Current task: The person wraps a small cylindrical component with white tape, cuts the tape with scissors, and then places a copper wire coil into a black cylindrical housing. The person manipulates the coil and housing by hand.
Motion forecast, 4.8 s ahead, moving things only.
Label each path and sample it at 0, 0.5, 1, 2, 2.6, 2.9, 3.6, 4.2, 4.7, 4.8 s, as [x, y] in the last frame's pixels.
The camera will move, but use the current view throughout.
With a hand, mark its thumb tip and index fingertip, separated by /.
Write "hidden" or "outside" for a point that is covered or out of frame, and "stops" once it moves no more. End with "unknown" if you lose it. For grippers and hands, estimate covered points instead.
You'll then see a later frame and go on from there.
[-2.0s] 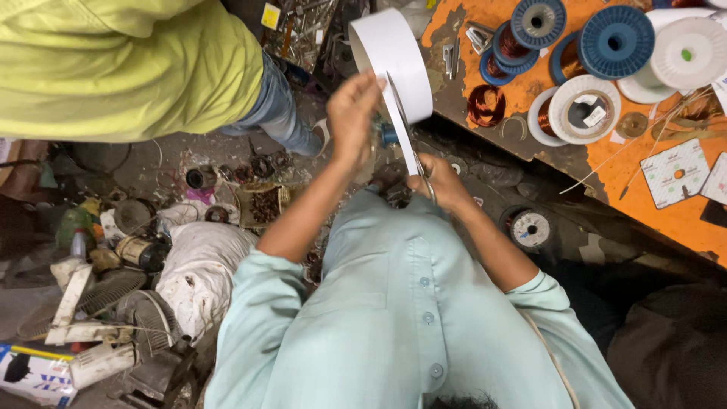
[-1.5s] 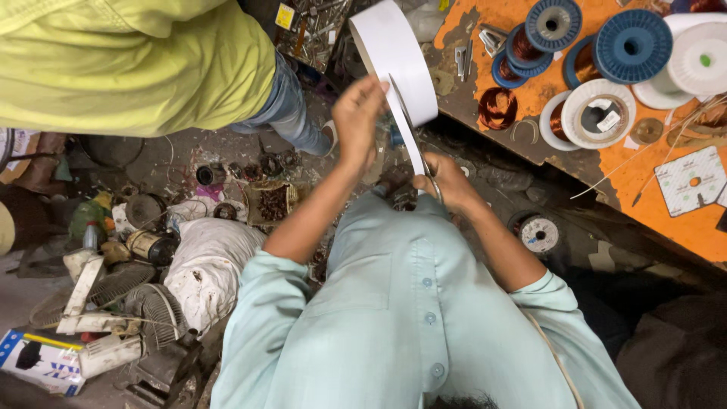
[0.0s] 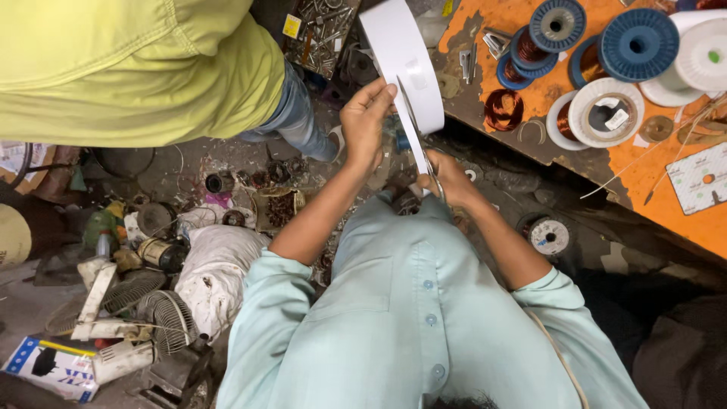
metal scissors: [424, 148] [429, 146] [428, 143] [490, 54] outside outside [710, 141] [668, 148] stops
wide curled white paper sheet: [404, 62] [415, 68] [416, 64] outside outside [632, 58] stops
narrow white paper strip: [411, 133] [417, 131] [417, 127] [460, 30] outside outside [457, 23] [474, 172] [496, 203] [498, 199]
left hand: [391, 87]/[391, 77] [397, 86]/[398, 76] [398, 83]/[398, 72] outside outside outside [456, 7]/outside [453, 152]/[462, 151] [450, 95]/[437, 64] [451, 96]/[438, 69]
right hand: [415, 178]/[423, 175] [420, 172]/[422, 166] [420, 171]/[425, 167] [476, 107]/[480, 103] outside [622, 9]/[629, 10] [651, 143]/[668, 139] [606, 159]/[602, 156] [518, 186]/[527, 171] [519, 182]/[527, 169]

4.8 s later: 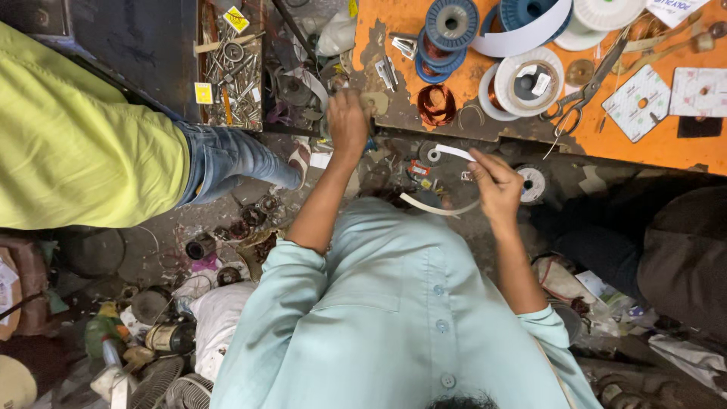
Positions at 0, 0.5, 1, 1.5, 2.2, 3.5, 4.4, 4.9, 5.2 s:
narrow white paper strip: [457, 189] [414, 133] [434, 172] [445, 191] [434, 193] [455, 171] [469, 186] [470, 194] [478, 186]
small tan rounded winding form: [371, 105] [408, 150] [425, 155] [435, 159] [442, 136] [471, 162] [493, 149] [509, 145] [511, 139]
left hand: [378, 104]/[356, 84] [402, 146]/[398, 111] [387, 135]/[391, 126] [417, 162]/[419, 141] [429, 143]/[431, 131] [473, 145]/[476, 128] [470, 160]/[471, 113] [484, 155]/[480, 108] [486, 152]/[480, 93]
right hand: [470, 166]/[473, 152] [425, 144]/[425, 128] [438, 151]/[443, 135] [446, 157]/[450, 134] [460, 150]/[465, 133] [490, 155]/[486, 127] [493, 143]/[504, 134] [501, 140]/[512, 125] [516, 154]/[520, 129]

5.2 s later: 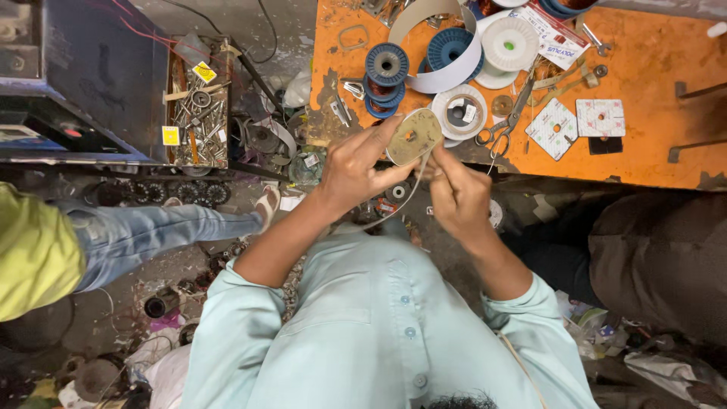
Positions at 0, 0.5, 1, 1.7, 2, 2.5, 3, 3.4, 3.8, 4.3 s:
narrow white paper strip: [411, 193] [379, 231] [394, 116] [433, 93] [447, 92] [459, 102] [467, 107] [446, 149] [466, 169] [432, 155]
small tan rounded winding form: [413, 136] [420, 165] [412, 150] [399, 155] [403, 147] [411, 137] [420, 137] [415, 178] [433, 201] [421, 193]
left hand: [414, 163]/[399, 113] [410, 196]/[417, 139] [426, 162]/[413, 115] [406, 169]/[387, 107] [405, 148]/[401, 130] [402, 154]/[395, 141] [415, 153]/[409, 139] [415, 200]/[429, 157] [435, 222]/[441, 175] [429, 211]/[430, 173]
right hand: [439, 164]/[438, 143] [434, 188]/[449, 127] [432, 155]/[439, 146] [411, 150]/[401, 137] [414, 130]/[411, 114] [435, 127]/[428, 111] [430, 137]/[432, 119] [422, 189]/[431, 164] [448, 215]/[477, 170] [486, 141]/[498, 128]

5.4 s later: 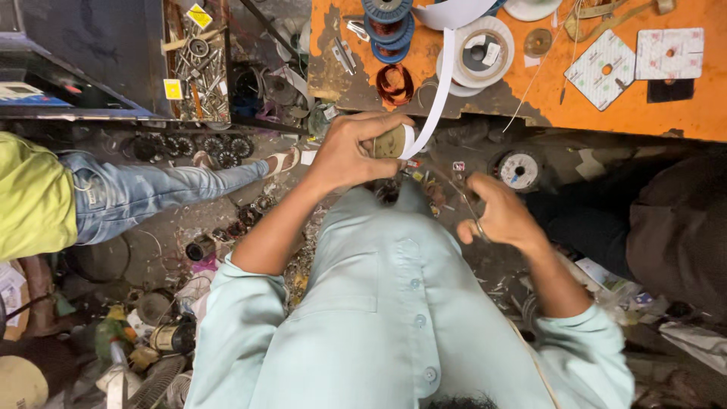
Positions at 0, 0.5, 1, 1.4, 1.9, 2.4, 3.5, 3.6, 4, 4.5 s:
metal scissors: [457, 191] [509, 139] [434, 188] [509, 130] [554, 76] stops
narrow white paper strip: [441, 100] [362, 77] stops
small tan rounded winding form: [391, 142] [375, 151] [374, 151] [362, 152] [345, 173] [331, 178] [344, 158] [347, 158] [343, 157] [336, 161]
roll of clear tape: [483, 50] [483, 50] [483, 50] [483, 50] [483, 50] [480, 49] [398, 319] [400, 330] [414, 322] [392, 287]
left hand: [391, 166]/[404, 122] [377, 173]/[385, 134] [374, 171]/[382, 135] [364, 174]/[369, 135] [354, 192]/[352, 160] [339, 193]/[335, 161] [351, 177]/[350, 139] [353, 179]/[353, 141] [350, 178]/[349, 138] [343, 185]/[344, 138]
right hand: [458, 234]/[475, 199] [490, 172]/[494, 173] [446, 231]/[458, 198] [489, 158]/[494, 165] [497, 94]/[497, 94] [465, 71]/[472, 64] [430, 384]/[427, 366] [417, 396]/[420, 372] [446, 397]/[439, 366] [441, 352]/[443, 343]

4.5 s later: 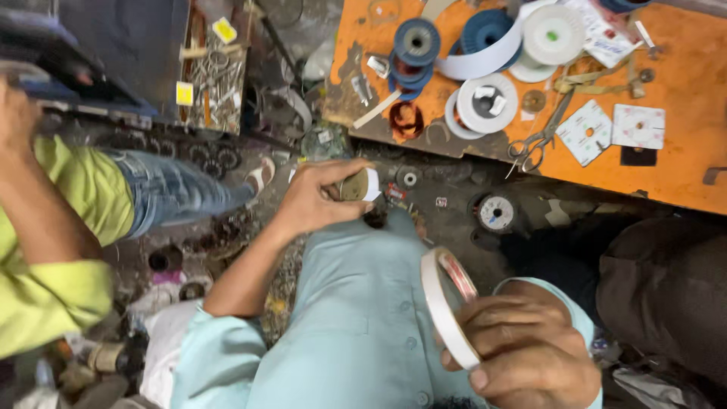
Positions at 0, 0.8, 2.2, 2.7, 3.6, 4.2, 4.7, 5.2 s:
small tan rounded winding form: [359, 185] [365, 178] [374, 185] [375, 187] [362, 179] [343, 178] [350, 174] [337, 168]
roll of clear tape: [452, 308] [417, 162] [425, 179] [427, 141] [404, 157] [415, 195] [391, 182] [417, 183]
left hand: [364, 209]/[369, 164] [371, 203]/[378, 160] [391, 219]/[392, 166] [387, 211]/[390, 166] [343, 182]/[360, 162] [326, 174]/[334, 165] [341, 168]/[341, 159] [328, 164]/[331, 156]
right hand: [488, 375]/[489, 366] [396, 191]/[404, 179] [401, 200]/[412, 185] [394, 176]/[408, 153] [369, 187]/[376, 171] [405, 211]/[414, 196] [372, 189]/[381, 185] [398, 192]/[408, 184]

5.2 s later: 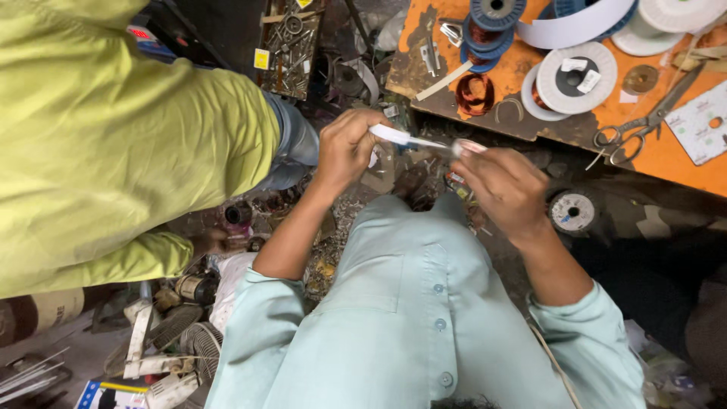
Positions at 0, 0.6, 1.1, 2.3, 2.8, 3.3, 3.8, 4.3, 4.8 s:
small tan rounded winding form: [390, 134] [391, 145] [394, 128] [384, 235] [373, 338] [400, 152] [452, 170] [506, 177] [491, 199]
roll of clear tape: [471, 155] [433, 156] [455, 137] [450, 193] [479, 324] [578, 80] stops
left hand: [381, 129]/[385, 121] [394, 147]/[391, 141] [387, 123]/[398, 115] [381, 227]/[381, 217] [280, 317]/[279, 335] [381, 158]/[384, 151] [435, 171]/[437, 164] [491, 168]/[497, 157] [486, 182]/[488, 181]
right hand: [451, 165]/[463, 156] [413, 162]/[423, 159] [429, 148]/[436, 138] [437, 221]/[440, 216] [487, 345]/[512, 348] [530, 105]/[552, 87] [468, 194]/[465, 143] [528, 193]/[519, 179] [502, 205]/[499, 196]

